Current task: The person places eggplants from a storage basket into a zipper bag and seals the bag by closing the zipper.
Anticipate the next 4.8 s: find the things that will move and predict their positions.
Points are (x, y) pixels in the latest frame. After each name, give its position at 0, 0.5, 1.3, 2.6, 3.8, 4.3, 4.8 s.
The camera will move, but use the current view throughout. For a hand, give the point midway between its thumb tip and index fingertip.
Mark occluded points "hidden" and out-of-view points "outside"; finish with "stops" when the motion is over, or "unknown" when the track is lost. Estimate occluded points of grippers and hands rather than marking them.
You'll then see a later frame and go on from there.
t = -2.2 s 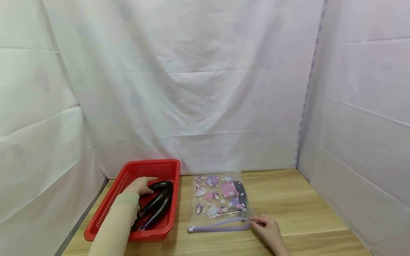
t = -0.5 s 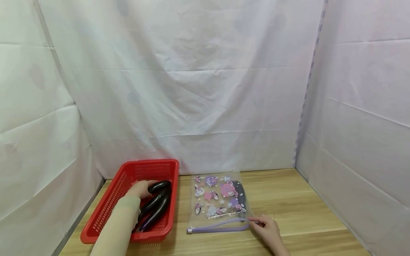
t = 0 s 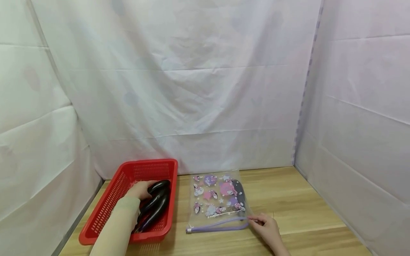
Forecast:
dark purple eggplant: (153, 188) (152, 189) (149, 189) (147, 187) (142, 187) (141, 184) (144, 183)
left hand: (156, 192) (156, 192) (152, 193) (149, 188) (144, 187) (144, 183) (146, 183)

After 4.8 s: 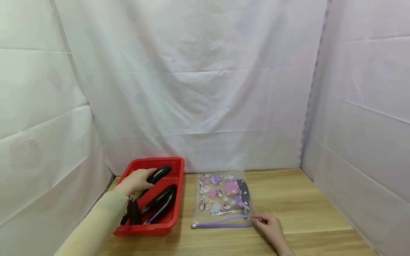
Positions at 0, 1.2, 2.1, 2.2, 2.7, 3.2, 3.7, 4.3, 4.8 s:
dark purple eggplant: (152, 179) (154, 185) (162, 188) (163, 188) (168, 190) (172, 192) (178, 195) (186, 198) (193, 198)
left hand: (154, 179) (156, 185) (165, 189) (166, 190) (172, 190) (176, 193) (181, 196) (189, 198) (197, 198)

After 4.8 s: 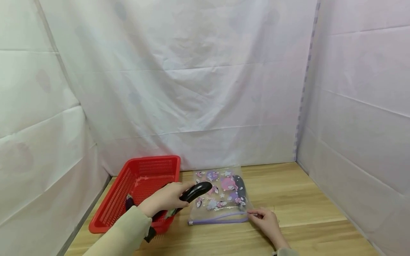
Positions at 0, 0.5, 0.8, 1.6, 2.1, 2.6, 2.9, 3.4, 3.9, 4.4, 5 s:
dark purple eggplant: (188, 196) (195, 200) (197, 203) (206, 213) (215, 222) (219, 225) (220, 224) (221, 223) (222, 222) (223, 221) (225, 219)
left hand: (193, 196) (198, 201) (201, 204) (208, 216) (217, 225) (222, 229) (222, 229) (224, 228) (224, 226) stops

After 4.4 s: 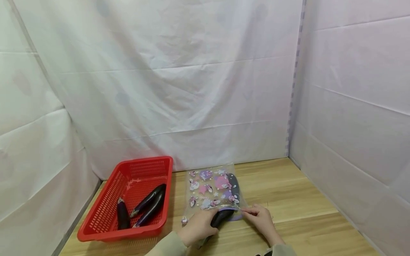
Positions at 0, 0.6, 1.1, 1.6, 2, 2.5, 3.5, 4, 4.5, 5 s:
dark purple eggplant: (217, 220) (219, 218) (221, 216) (222, 216) (222, 217) (220, 218) (223, 209) (224, 203) (225, 199) (225, 196)
left hand: (219, 224) (219, 222) (222, 217) (223, 217) (225, 222) (220, 248) (229, 234) (230, 228) (236, 224) (236, 216)

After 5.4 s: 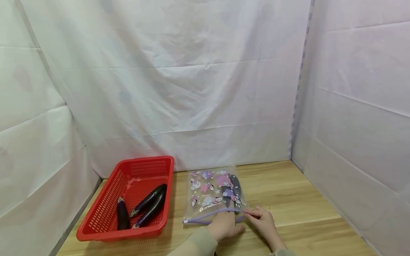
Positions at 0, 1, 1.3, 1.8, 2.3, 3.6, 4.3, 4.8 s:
left hand: (239, 215) (237, 241) (223, 244) (194, 218) (157, 178) (152, 191) (154, 193) (154, 196)

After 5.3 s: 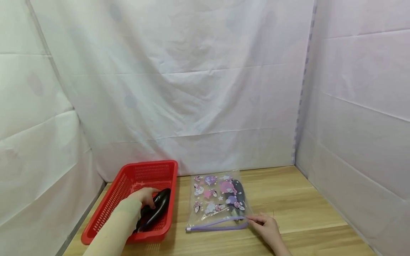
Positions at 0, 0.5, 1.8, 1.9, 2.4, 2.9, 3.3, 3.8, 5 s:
dark purple eggplant: (153, 203) (153, 202) (152, 199) (152, 199) (150, 197) (150, 196) (149, 196) (148, 196) (143, 194)
left hand: (156, 203) (156, 203) (155, 201) (155, 200) (153, 198) (154, 197) (153, 196) (152, 195) (146, 191)

